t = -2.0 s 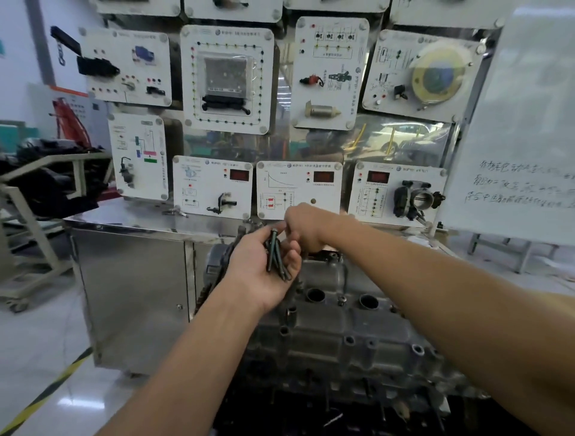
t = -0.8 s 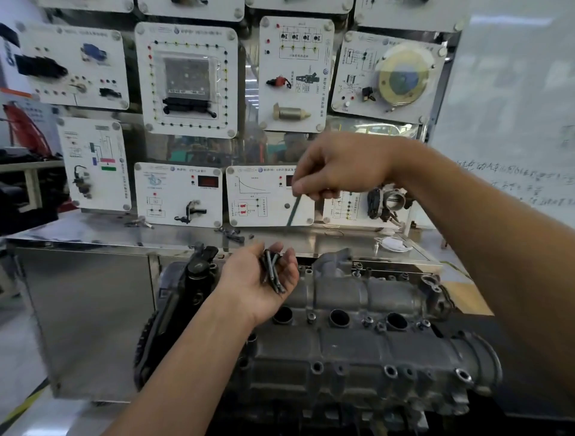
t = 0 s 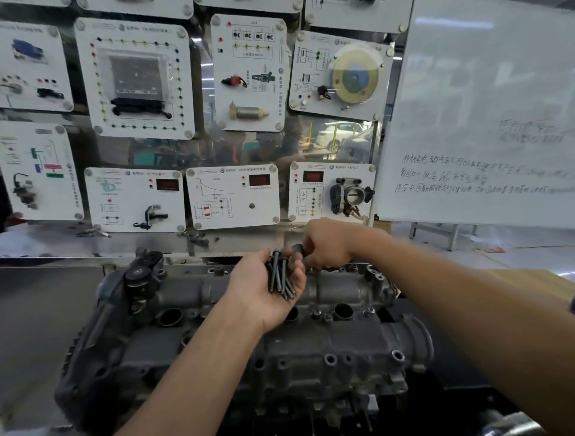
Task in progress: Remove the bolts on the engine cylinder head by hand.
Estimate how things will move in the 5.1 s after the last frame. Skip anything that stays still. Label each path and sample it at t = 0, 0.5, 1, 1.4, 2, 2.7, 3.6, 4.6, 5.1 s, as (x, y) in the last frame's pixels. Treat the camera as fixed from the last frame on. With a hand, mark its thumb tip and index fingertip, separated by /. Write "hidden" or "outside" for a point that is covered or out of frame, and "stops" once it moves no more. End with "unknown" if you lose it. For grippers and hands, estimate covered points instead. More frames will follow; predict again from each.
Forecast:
bunch of long dark bolts: (279, 274) (314, 283) (326, 283) outside outside outside hidden hidden hidden
silver L-shaped hex key: hidden hidden hidden hidden outside outside (452, 220) (356, 233) (361, 232)
left hand: (272, 250)/(295, 249) (313, 254)/(332, 256) (318, 252)/(344, 257) outside outside outside (452, 237)/(455, 234) (359, 242)/(356, 243) (358, 243)/(370, 237)
right hand: (304, 263)/(321, 265) (298, 257)/(306, 262) (340, 232)/(363, 249) (574, 305)/outside outside outside (457, 208)/(462, 225) (352, 227)/(352, 228) (359, 225)/(352, 233)

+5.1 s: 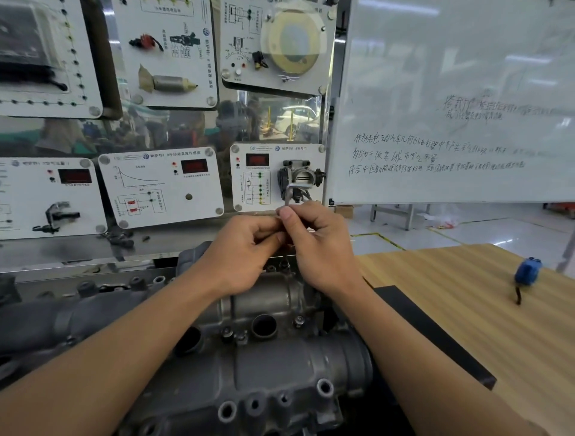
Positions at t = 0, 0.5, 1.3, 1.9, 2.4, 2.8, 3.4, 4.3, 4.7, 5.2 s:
silver L-shaped hex key: (288, 220) (290, 218) (290, 212) (290, 211) (287, 213) (284, 211) (293, 206) (286, 210) (285, 219) (288, 220)
left hand: (284, 234)/(300, 226) (292, 233)/(304, 224) (287, 232)/(288, 227) (288, 231)/(299, 226) (291, 231)/(293, 223) (291, 234)/(291, 226) (290, 228)/(298, 228) (295, 231)/(298, 219) (293, 229)/(294, 215) (281, 260)/(290, 258)
right hand: (284, 210)/(277, 221) (282, 211)/(283, 215) (280, 206)/(279, 218) (283, 204)/(274, 207) (282, 206)/(275, 213) (279, 207)/(276, 208) (284, 204)/(278, 205) (283, 197)/(278, 198) (282, 194)/(280, 209) (281, 190)/(287, 219)

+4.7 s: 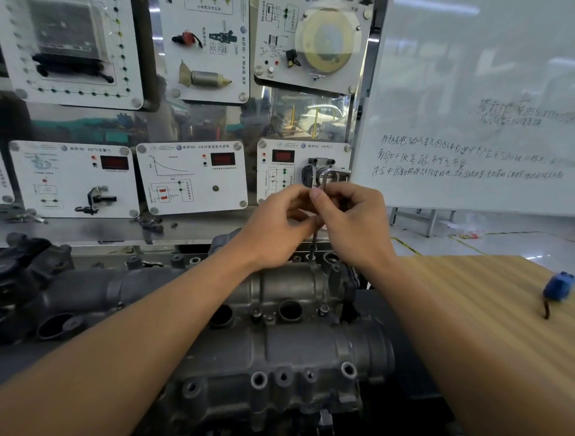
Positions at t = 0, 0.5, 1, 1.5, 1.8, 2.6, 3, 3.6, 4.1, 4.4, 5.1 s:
silver L-shaped hex key: (316, 211) (320, 212) (322, 210) outside outside outside stops
single long dark bolt: hidden hidden hidden (555, 300) outside outside hidden hidden hidden hidden hidden
left hand: (322, 222)/(323, 209) (307, 251)/(315, 250) (317, 224)/(328, 224) (559, 258)/(556, 241) outside outside (529, 294)/(539, 307) (270, 282)/(302, 279) (225, 213)/(274, 261) (153, 224)/(203, 255) (151, 226)/(207, 257)
right hand: (314, 188)/(311, 202) (314, 184)/(318, 211) (319, 173)/(331, 205) outside outside outside (523, 277)/(534, 298) (315, 303)/(331, 293) (225, 252)/(249, 272) (240, 290)/(263, 294) (154, 261)/(174, 259)

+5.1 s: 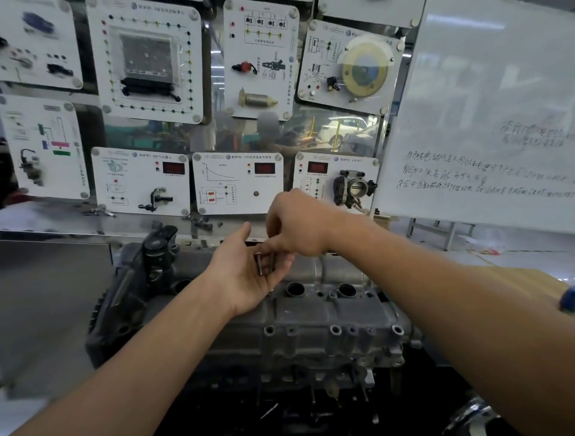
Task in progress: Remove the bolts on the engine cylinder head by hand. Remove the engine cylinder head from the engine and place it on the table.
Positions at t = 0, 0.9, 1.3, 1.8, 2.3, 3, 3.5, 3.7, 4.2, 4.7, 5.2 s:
grey metal cylinder head cover: (261, 306) (261, 306) (261, 306) (261, 306) (261, 306) (261, 306) (274, 300) (276, 302) (276, 301) (273, 300) (398, 237)
few short metal bolts: (261, 264) (272, 257) outside outside outside hidden hidden hidden hidden hidden hidden
left hand: (253, 221)/(291, 246) (272, 212)/(303, 231) outside outside outside (463, 276)/(454, 290) (175, 266)/(137, 240) (181, 266)/(142, 261) (158, 272)/(136, 278) (148, 276)/(124, 279) (289, 185)/(264, 194)
right hand: (258, 245)/(275, 244) (271, 238)/(279, 240) outside outside outside (450, 265)/(467, 298) (344, 248)/(383, 263) (360, 251)/(388, 264) (360, 257)/(373, 265) (360, 255)/(376, 266) (511, 203)/(523, 221)

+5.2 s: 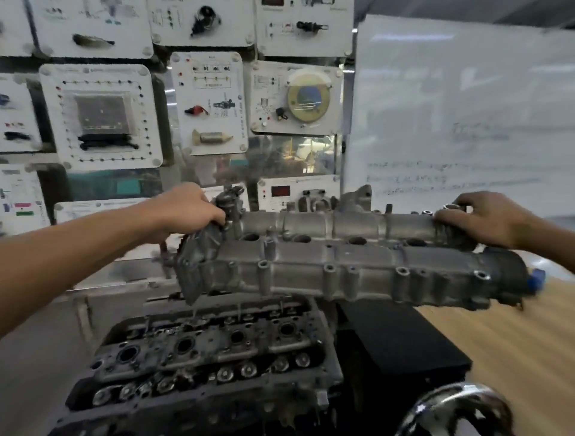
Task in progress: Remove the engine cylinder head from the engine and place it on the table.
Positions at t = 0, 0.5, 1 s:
grey metal cylinder head cover: (340, 254) outside outside
left hand: (225, 221)/(201, 233) (463, 236)/(447, 234) (492, 290)/(479, 285)
right hand: (432, 210)/(450, 223) outside outside

